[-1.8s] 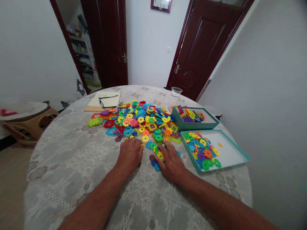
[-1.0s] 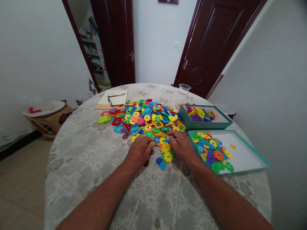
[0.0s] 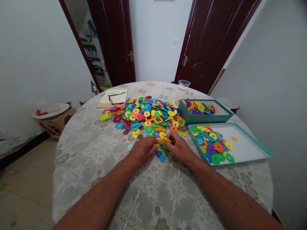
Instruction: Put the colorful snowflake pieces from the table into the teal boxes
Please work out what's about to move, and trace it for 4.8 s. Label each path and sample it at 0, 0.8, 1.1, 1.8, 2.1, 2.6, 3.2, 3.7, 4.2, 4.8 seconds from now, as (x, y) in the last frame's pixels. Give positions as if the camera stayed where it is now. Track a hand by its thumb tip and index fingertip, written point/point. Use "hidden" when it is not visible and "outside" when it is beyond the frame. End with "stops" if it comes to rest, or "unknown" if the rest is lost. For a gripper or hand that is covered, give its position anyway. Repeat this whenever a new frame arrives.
yellow plastic building piece: (164, 140) (172, 132) (186, 118) hidden hidden hidden hidden hidden hidden hidden
handful of mostly yellow snowflake pieces: hidden hidden hidden (164, 147) (165, 146) (162, 145) (162, 146) (163, 145) (164, 146) (201, 125)
left hand: (157, 147)/(159, 145) (156, 146)/(156, 147) (155, 145)/(155, 146) (154, 143)/(156, 144) (155, 143)/(156, 144) (159, 151)/(160, 148) (159, 151)/(157, 150) (161, 148)/(159, 148) (166, 151)/(159, 152) (152, 135)/(150, 140)
right hand: (165, 143)/(167, 141) (173, 134)/(171, 129) (187, 121)/(185, 117) (169, 157)/(169, 149) (166, 150)/(168, 150) (165, 143)/(164, 133) (166, 148)/(166, 149) (164, 153)/(164, 149) (165, 152)/(165, 152) (202, 128)/(200, 126)

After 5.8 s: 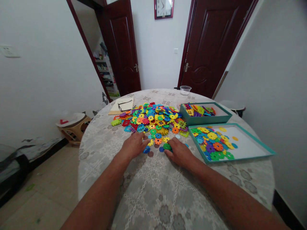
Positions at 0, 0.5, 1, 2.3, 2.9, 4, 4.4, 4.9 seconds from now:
small green snowflake piece: (167, 146) (173, 139) (190, 129) hidden hidden hidden hidden hidden
small blue snowflake piece: (187, 146) (187, 146) (187, 146) (179, 136) (184, 133) hidden hidden hidden
left hand: (149, 141)/(146, 140) (154, 150)/(149, 143) (156, 145)/(157, 143) (161, 152)/(161, 146) (160, 152)/(160, 146) (159, 149)/(159, 144) (159, 149)/(161, 142) (162, 151)/(168, 145)
right hand: (166, 150)/(168, 147) (174, 141)/(173, 141) (189, 131)/(187, 130) (178, 138)/(176, 134) (184, 135)/(182, 133) (169, 144)/(166, 140) (166, 150)/(164, 140) (168, 151)/(166, 147)

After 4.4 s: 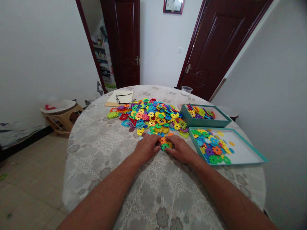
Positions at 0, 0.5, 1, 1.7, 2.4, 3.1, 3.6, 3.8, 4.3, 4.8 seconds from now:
handful of green, orange and yellow snowflake pieces: (165, 144) (167, 147) (168, 147) (200, 132) hidden hidden hidden hidden hidden hidden
bunch of yellow and blue snowflake pieces: hidden hidden hidden (171, 149) (169, 147) (166, 149) (164, 149) (163, 149) (170, 147) (202, 131)
left hand: (159, 148)/(161, 140) (162, 150)/(168, 145) (162, 149)/(167, 141) (156, 153)/(158, 147) (157, 152)/(159, 147) (158, 152)/(160, 147) (158, 153)/(161, 148) (159, 153)/(158, 148) (162, 153)/(165, 147) (164, 152)/(166, 149)
right hand: (166, 149)/(164, 139) (167, 151)/(165, 147) (168, 151)/(168, 151) (198, 134)/(196, 128) (173, 150)/(173, 147) (170, 153)/(169, 149) (164, 154)/(161, 148) (164, 154)/(161, 148) (171, 150)/(171, 150) (202, 132)/(201, 128)

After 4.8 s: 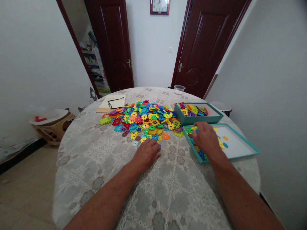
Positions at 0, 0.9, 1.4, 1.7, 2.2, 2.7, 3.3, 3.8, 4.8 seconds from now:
dark blue snowflake piece: hidden (159, 147) (198, 127) hidden hidden hidden hidden hidden hidden
left hand: (159, 154)/(160, 151) (157, 149)/(158, 149) (147, 136)/(148, 133) (137, 133)/(131, 125) (139, 136)/(132, 128) (143, 140)/(137, 130) (150, 145)/(145, 133) (147, 139)/(141, 132) (148, 142)/(145, 132)
right hand: (195, 130)/(194, 127) (162, 149)/(161, 147) (199, 129)/(197, 126) (178, 134)/(176, 126) (169, 135)/(170, 126) (165, 129)/(169, 124) (162, 136)/(162, 131) (158, 136)/(154, 131) (173, 129)/(177, 125)

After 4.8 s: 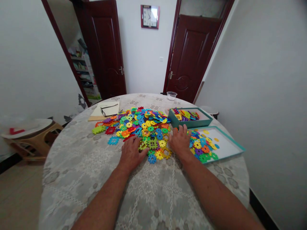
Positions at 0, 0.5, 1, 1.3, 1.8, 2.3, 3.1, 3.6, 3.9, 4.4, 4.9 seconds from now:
orange snowflake piece: (171, 131) (170, 130) (192, 130) (192, 139) (192, 139) (192, 139) (192, 139) hidden hidden hidden hidden
lime green square piece: (153, 144) (153, 144) (153, 144) (153, 144) (155, 144) (167, 151) (159, 146) (156, 150) (158, 147) (160, 143) (184, 117)
left hand: (146, 148)/(142, 139) (146, 149)/(143, 140) (147, 148)/(143, 141) (146, 147)/(143, 142) (148, 149)/(145, 145) (146, 147)/(144, 144) stops
right hand: (170, 134)/(173, 130) (170, 134)/(169, 134) (187, 129)/(185, 126) (163, 141)/(159, 137) (158, 142)/(156, 144) (169, 151)/(166, 149) (160, 146)/(159, 144) (157, 151)/(159, 148) (158, 149)/(160, 146) (161, 145)/(158, 138) (185, 119)/(182, 114)

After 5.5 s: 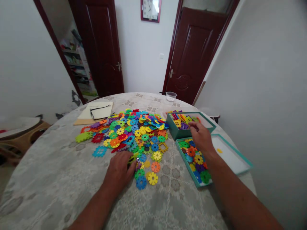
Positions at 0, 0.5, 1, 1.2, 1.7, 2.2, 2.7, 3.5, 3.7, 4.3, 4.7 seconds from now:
lime green square piece: (131, 160) (134, 159) (131, 159) (128, 157) (137, 159) (127, 154) (121, 157) (118, 153) stops
purple plastic building piece: hidden hidden (139, 171) (139, 171) (144, 171) (156, 169) (157, 172) (199, 122) hidden hidden hidden
yellow square piece: hidden hidden hidden hidden hidden hidden (123, 173) (123, 173) (123, 173) (132, 170) (131, 169)
left hand: (136, 161)/(134, 159) (137, 161)/(136, 158) (137, 161)/(136, 157) (136, 157)/(134, 154) (141, 161)/(142, 160) (132, 156)/(131, 155) (122, 164)/(126, 156) (120, 153)/(121, 150) stops
right hand: (191, 127)/(188, 124) (163, 161)/(157, 153) (166, 154)/(165, 154) (169, 153)/(167, 158) (154, 162)/(150, 161) (158, 160)/(156, 160) (156, 169)/(155, 165) (196, 123)/(196, 119) (200, 120)/(201, 115) (137, 174)/(129, 164) (135, 170)/(133, 164)

